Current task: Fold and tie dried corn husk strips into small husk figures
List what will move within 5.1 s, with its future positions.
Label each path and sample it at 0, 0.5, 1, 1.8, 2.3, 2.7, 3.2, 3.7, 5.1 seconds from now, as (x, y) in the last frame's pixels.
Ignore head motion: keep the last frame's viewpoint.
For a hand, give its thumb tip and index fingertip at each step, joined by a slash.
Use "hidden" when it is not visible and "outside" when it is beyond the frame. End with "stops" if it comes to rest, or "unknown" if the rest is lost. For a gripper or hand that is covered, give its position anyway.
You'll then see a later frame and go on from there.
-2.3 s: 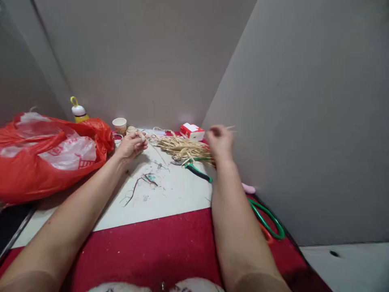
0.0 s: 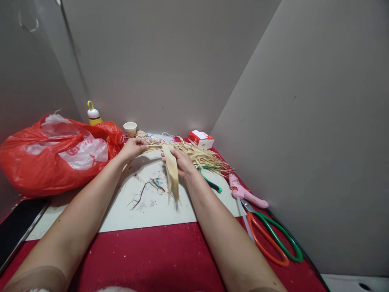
wide dried corn husk: (171, 166) (136, 140) (170, 147) (138, 144) (142, 145) (153, 147) (150, 156) stops
long tapered corn husk: hidden (150, 189) (150, 189) (150, 189) (131, 196) (120, 205) stops
left hand: (150, 148)/(145, 148) (139, 131)/(138, 137) (168, 150)/(166, 156) (137, 133)/(138, 138) (142, 141)/(139, 139) (155, 151)/(151, 147) (153, 152)/(155, 150) (160, 151)/(160, 151) (160, 150)/(159, 147)
right hand: (169, 151)/(171, 151) (153, 155)/(155, 153) (165, 145)/(169, 148) (169, 141)/(171, 147) (141, 185)/(139, 187) (158, 147)/(164, 152) (156, 151)/(160, 152) stops

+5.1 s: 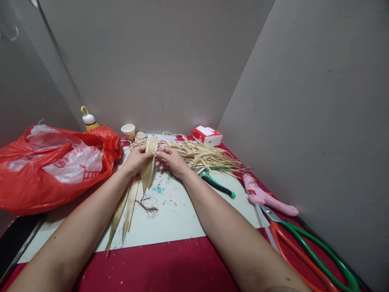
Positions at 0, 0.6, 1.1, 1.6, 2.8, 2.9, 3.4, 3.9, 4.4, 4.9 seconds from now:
wide dried corn husk: (149, 162) (141, 158) (144, 160) (154, 166) (154, 168) (154, 168) (145, 154) (143, 163) stops
thin corn husk strip: hidden hidden hidden hidden hidden hidden (172, 145) (164, 157) (158, 163) (161, 162)
left hand: (157, 154)/(157, 151) (143, 147)/(141, 145) (145, 148)/(144, 146) (159, 157)/(160, 152) (158, 157)/(160, 155) (158, 156)/(158, 154) (142, 144)/(140, 143) (150, 148)/(147, 149) (161, 154)/(155, 155) (162, 157)/(156, 155)
right hand: (155, 153)/(158, 154) (171, 133)/(174, 139) (205, 143)/(206, 142) (157, 153)/(162, 155) (160, 157)/(163, 158) (162, 157)/(164, 157) (184, 139)/(188, 139) (164, 142)/(168, 144) (156, 152)/(160, 152) (158, 154)/(162, 155)

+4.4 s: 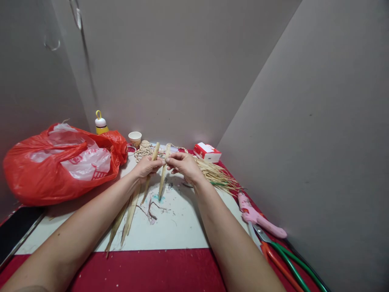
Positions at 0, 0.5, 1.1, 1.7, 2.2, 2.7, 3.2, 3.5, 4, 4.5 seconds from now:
wide dried corn husk: (151, 169) (152, 170) (153, 164) (148, 166) (147, 165) (153, 168) (154, 166) (158, 169) (158, 174) (156, 175)
thin corn husk strip: (164, 170) (166, 170) (166, 172) (193, 147) hidden hidden hidden hidden hidden hidden
left hand: (168, 163)/(161, 163) (169, 166)/(163, 163) (168, 165)/(164, 164) (161, 155)/(156, 155) (159, 154)/(154, 155) (166, 156)/(163, 156) (159, 156)/(163, 156) (167, 162)/(164, 161) (166, 164)/(162, 166) (162, 164)/(160, 167)
right hand: (164, 160)/(167, 161) (165, 162)/(168, 164) (166, 163)/(169, 165) (184, 154)/(187, 154) (216, 150)/(216, 150) (182, 157)/(180, 158) (176, 152)/(177, 156) (164, 158)/(170, 162) (163, 163)/(169, 165) (162, 164)/(168, 166)

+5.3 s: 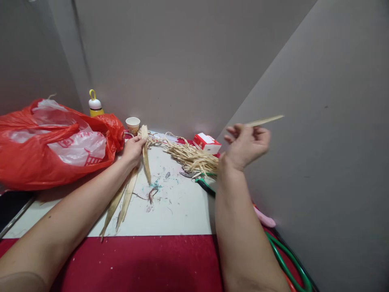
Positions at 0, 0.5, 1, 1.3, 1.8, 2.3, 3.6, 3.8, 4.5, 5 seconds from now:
wide dried corn husk: (145, 154) (154, 154) (162, 152) (163, 155) (161, 165) (160, 167) (145, 140) (150, 151) (156, 165) (156, 169)
left hand: (149, 138)/(145, 141) (162, 142)/(164, 146) (167, 152)/(161, 150) (165, 150)/(165, 153) (166, 152)/(161, 153) (165, 154)/(161, 156) (149, 135)/(144, 138) (152, 137)/(146, 141) (165, 152)/(159, 150) (165, 153)/(160, 153)
right hand: (245, 127)/(246, 129) (177, 139)/(176, 142) (170, 145)/(173, 147) (172, 141)/(177, 145) (165, 152)/(170, 153) (164, 153)/(168, 155) (239, 132)/(243, 133) (255, 127)/(253, 128) (165, 147)/(167, 150) (163, 153)/(167, 155)

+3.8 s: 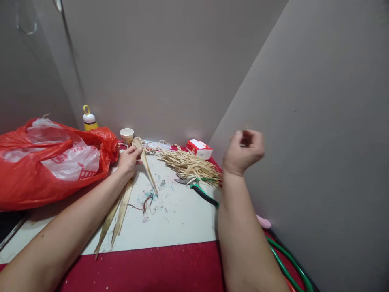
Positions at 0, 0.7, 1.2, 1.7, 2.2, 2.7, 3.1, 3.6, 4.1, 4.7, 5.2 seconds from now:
wide dried corn husk: (145, 162) (151, 175) (151, 179) (152, 178) (153, 172) (155, 173) (157, 172) (158, 169) (158, 168) (148, 150) (159, 160)
left hand: (145, 148)/(141, 152) (159, 162)/(153, 161) (158, 164)/(154, 163) (159, 162)/(156, 163) (158, 156)/(153, 157) (160, 160)/(156, 162) (160, 161)/(157, 162) (160, 159)/(156, 160) (162, 156)/(157, 157) (150, 147)/(142, 147) (158, 155)/(153, 155)
right hand: (238, 134)/(237, 135) (158, 157)/(161, 160) (157, 163)/(161, 164) (157, 161)/(162, 164) (153, 162)/(157, 165) (155, 163)/(159, 165) (155, 162)/(159, 165) (158, 161)/(160, 162) (160, 159)/(161, 161) (244, 135)/(242, 134) (176, 148)/(175, 150)

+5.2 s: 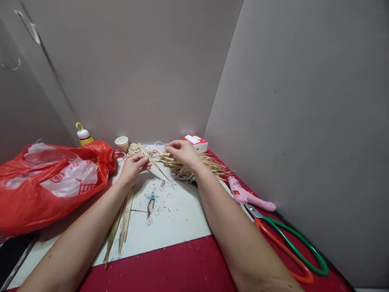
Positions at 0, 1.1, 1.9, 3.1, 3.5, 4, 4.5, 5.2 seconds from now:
wide dried corn husk: (153, 163) (154, 171) (131, 154) hidden hidden hidden hidden hidden
long tapered corn husk: (114, 230) (114, 230) (114, 230) (114, 230) (114, 230) (124, 197) (136, 188) (148, 177)
narrow pale corn husk: (125, 221) (125, 221) (125, 221) (125, 221) (125, 221) (137, 200) (143, 196) (136, 196)
left hand: (150, 159)/(147, 159) (155, 166)/(151, 166) (137, 154)/(133, 156) (125, 153)/(125, 151) (123, 152)/(122, 151) (127, 155)/(127, 157) unknown
right hand: (167, 149)/(166, 151) (153, 166)/(155, 166) (224, 130)/(225, 130) (183, 156)/(182, 158) (122, 196)/(128, 196) (138, 174)/(145, 175) (146, 167)/(152, 170) (158, 161)/(163, 164)

